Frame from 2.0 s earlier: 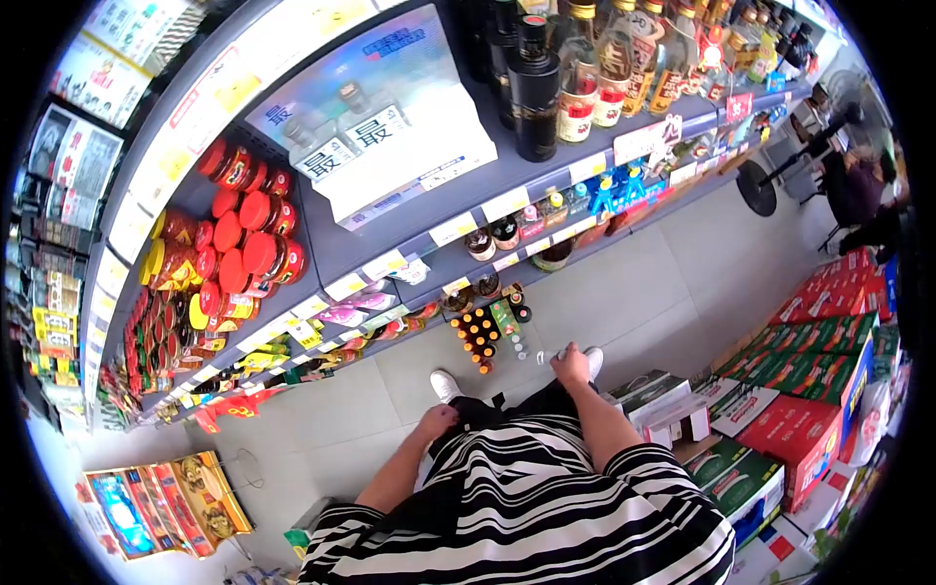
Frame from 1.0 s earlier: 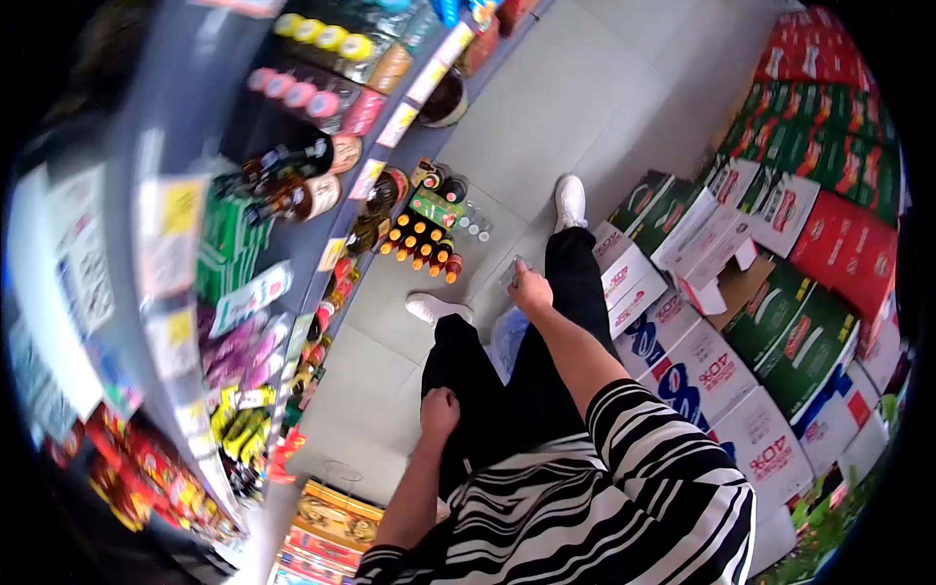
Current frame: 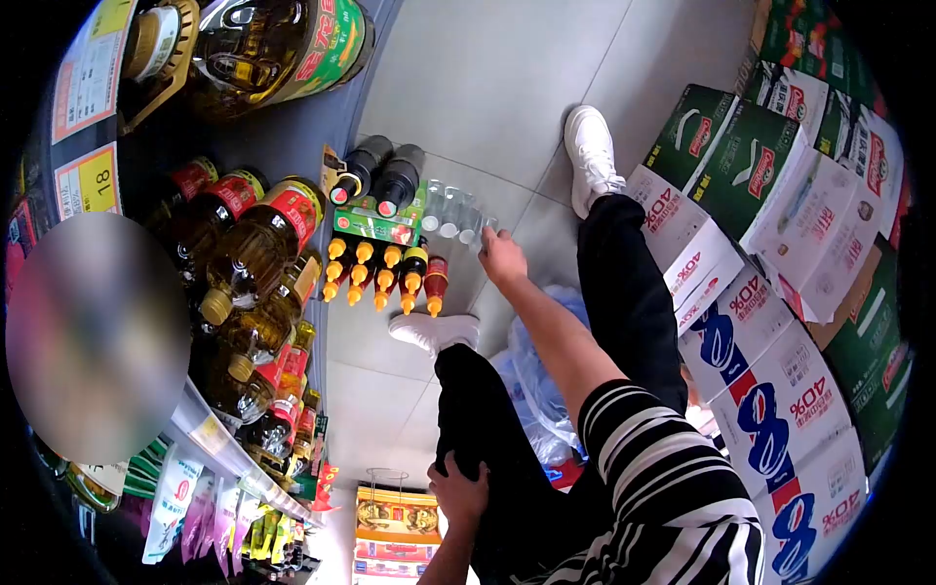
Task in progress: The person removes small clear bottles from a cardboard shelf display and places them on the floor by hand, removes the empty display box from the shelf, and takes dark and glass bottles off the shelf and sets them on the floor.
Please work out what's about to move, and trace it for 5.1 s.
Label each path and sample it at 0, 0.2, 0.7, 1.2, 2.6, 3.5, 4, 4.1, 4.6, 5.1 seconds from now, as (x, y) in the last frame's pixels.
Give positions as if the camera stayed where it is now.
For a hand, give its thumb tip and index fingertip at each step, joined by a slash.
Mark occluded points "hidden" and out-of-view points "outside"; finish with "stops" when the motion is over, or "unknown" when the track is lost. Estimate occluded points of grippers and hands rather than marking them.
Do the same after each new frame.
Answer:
small clear bottle with silver cap: hidden hidden hidden hidden hidden hidden (850, 365) (841, 366) (750, 372) (551, 330)
left hand: (482, 467)/(449, 455) (484, 466)/(450, 455) (482, 465)/(449, 454) (472, 478)/(454, 458) (422, 519)/(423, 504) (427, 515)/(430, 498) (428, 517)/(432, 504) (424, 526)/(428, 512) (436, 535)/(436, 524) (475, 516)/(475, 511)
right hand: (485, 253)/(488, 237) (481, 249)/(484, 231) (483, 256)/(492, 234) (573, 308)/(582, 286) unknown

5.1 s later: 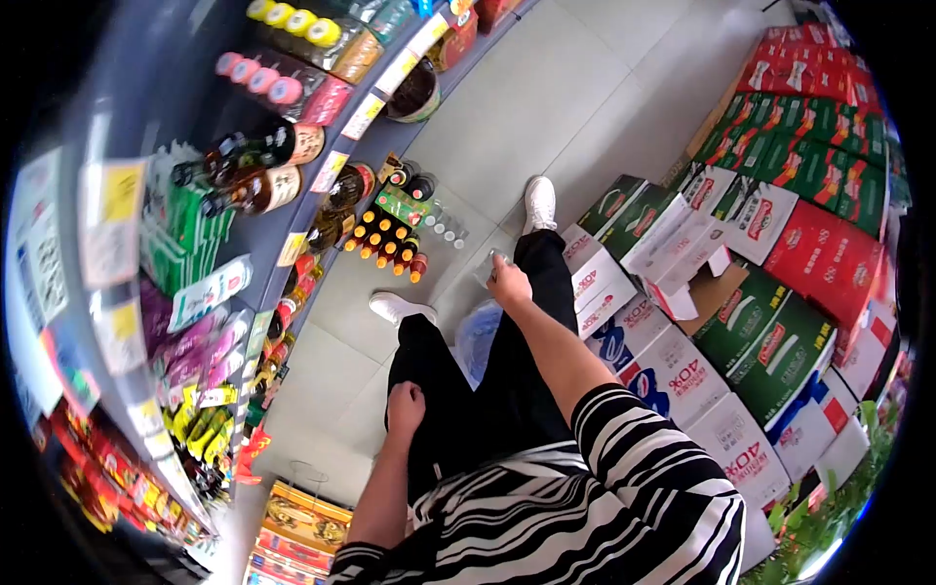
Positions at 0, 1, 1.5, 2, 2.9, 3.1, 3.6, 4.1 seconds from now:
small clear bottle with silver cap: (488, 269) (464, 243) (464, 241) (471, 249) stops
left hand: (417, 391)/(417, 390) (400, 366)/(388, 359) (401, 365)/(389, 358) (404, 361)/(388, 355) (348, 391)/(359, 383) (350, 413)/(355, 407) (421, 416)/(422, 411) (395, 413)/(394, 406)
right hand: (493, 280)/(498, 268) (468, 255)/(471, 248) (465, 253)/(468, 244) (480, 280)/(482, 276) unknown

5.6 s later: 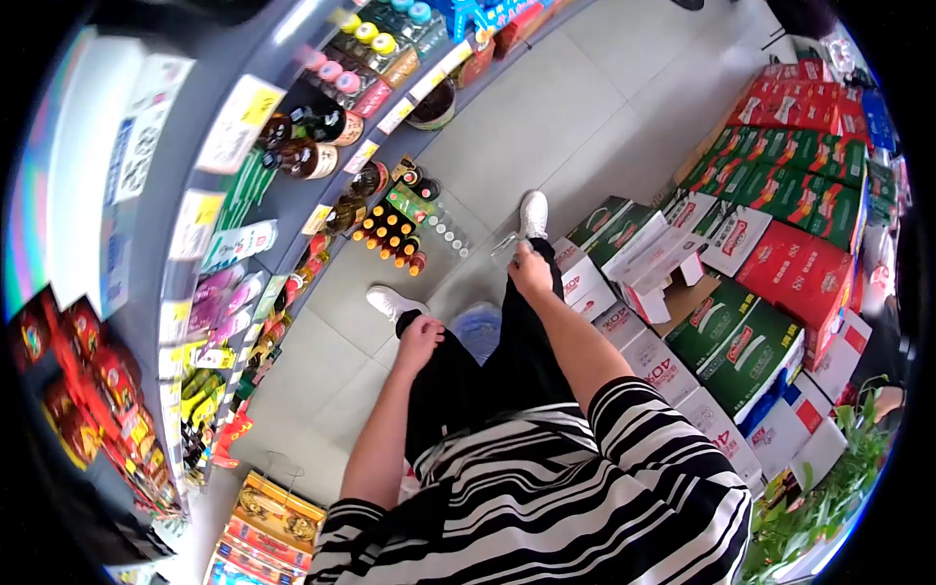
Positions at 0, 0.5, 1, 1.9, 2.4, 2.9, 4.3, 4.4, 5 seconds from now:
small clear bottle with silver cap: (506, 246) (480, 265) (478, 253) (473, 252) (470, 262) (470, 262) hidden hidden hidden
white cardboard display box: (85, 168) (85, 168) (85, 168) (85, 168) (85, 168) (85, 168) (44, 214) (39, 254) (340, 355)
left hand: (433, 323)/(439, 325) (417, 363)/(413, 357) (405, 351)/(399, 344) (404, 348)/(397, 342) (419, 328)/(411, 329) (391, 317)/(395, 313) (60, 375)/(65, 313) (73, 396)/(71, 340) (267, 484)/(239, 428)
right hand: (513, 265)/(520, 252) (481, 274)/(483, 264) (473, 264)/(475, 260) (465, 261)/(472, 254) (469, 252)/(473, 249) (495, 201)/(496, 199) unknown

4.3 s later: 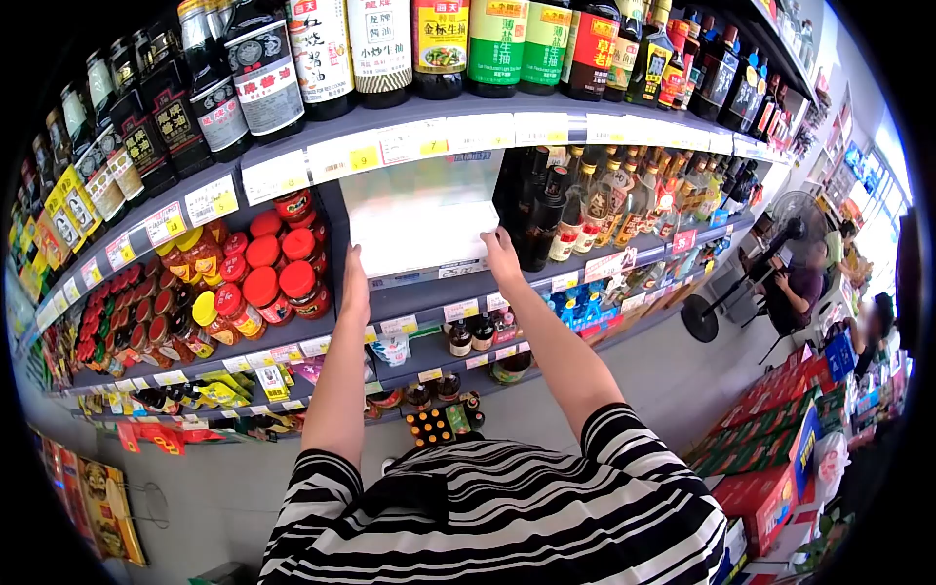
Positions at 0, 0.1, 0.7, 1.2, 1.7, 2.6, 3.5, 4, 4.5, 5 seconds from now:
white cardboard display box: (424, 222) (420, 229) (507, 374) (513, 425) (545, 474) (604, 529) outside outside outside outside
left hand: (350, 250)/(363, 247) (346, 263)/(353, 256) (432, 396)/(432, 373) (428, 393)/(446, 395) (474, 418)/(486, 417) (575, 466)/(580, 461) (445, 520)/(469, 515) (440, 561)/(451, 563) (476, 583)/(479, 566) outside
right hand: (484, 235)/(494, 231) (488, 250)/(495, 241) (572, 417)/(573, 403) (527, 497)/(546, 492) (530, 547)/(543, 543) (561, 584)/(564, 583) outside outside outside outside

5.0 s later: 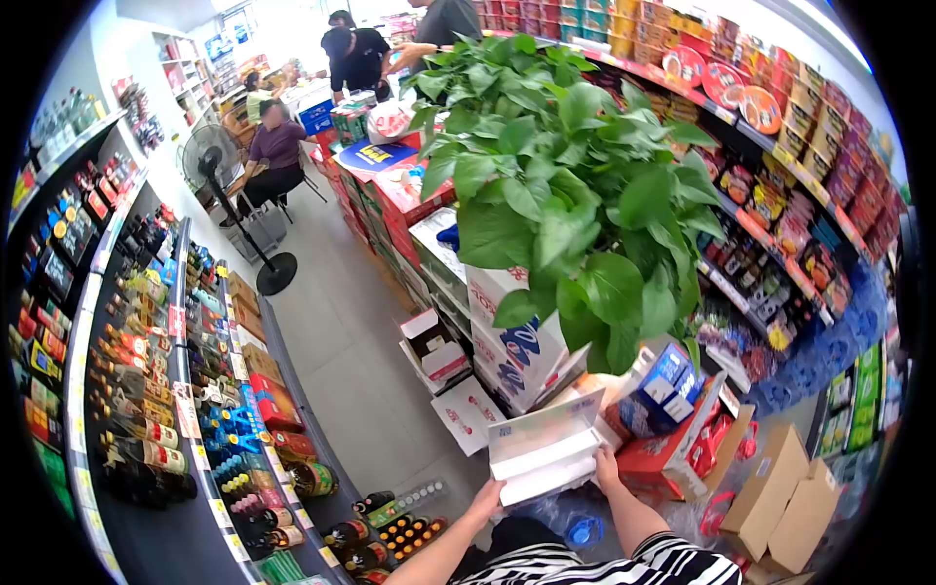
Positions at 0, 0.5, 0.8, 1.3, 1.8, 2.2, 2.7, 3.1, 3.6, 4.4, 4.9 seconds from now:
white cardboard display box: (547, 449) (559, 425) (562, 420) (564, 414) stops
left hand: (504, 481)/(504, 475) (529, 465)/(525, 456) (535, 454)/(532, 447) (537, 446)/(532, 438) (521, 459)/(520, 456) (407, 543)/(408, 547) (438, 558)/(443, 566) outside outside outside outside
right hand: (596, 454)/(598, 446) (602, 424)/(601, 418) (599, 411)/(599, 407) (593, 403)/(600, 392) (593, 457)/(600, 448) (557, 511)/(557, 514) (499, 495)/(504, 500) (492, 512)/(496, 512) (484, 527)/(489, 527) (477, 542)/(483, 541) (471, 550)/(475, 548)

